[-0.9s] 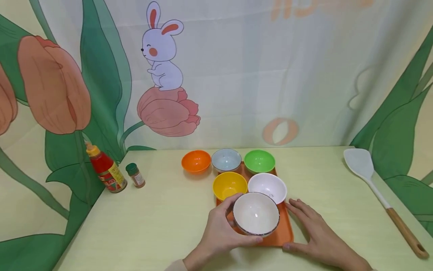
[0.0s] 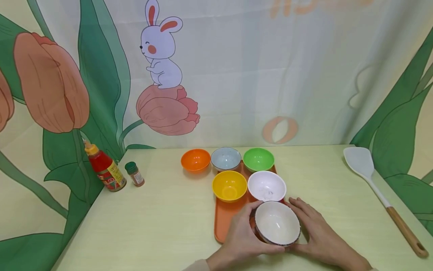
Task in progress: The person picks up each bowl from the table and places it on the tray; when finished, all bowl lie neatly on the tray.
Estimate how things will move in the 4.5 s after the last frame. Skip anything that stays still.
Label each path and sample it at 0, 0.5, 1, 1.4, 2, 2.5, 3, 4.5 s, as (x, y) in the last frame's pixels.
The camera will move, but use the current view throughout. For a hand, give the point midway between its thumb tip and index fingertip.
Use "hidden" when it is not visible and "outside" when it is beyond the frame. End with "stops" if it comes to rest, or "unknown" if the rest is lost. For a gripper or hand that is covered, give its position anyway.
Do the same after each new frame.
left hand: (270, 215) (270, 216) (267, 211) (244, 178) (206, 144) (193, 148) (192, 154) (194, 159)

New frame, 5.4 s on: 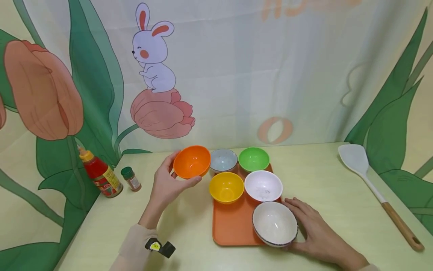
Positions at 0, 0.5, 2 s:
orange plastic bowl: (192, 163) (203, 188) (225, 222)
left hand: (192, 160) (202, 183) (224, 213)

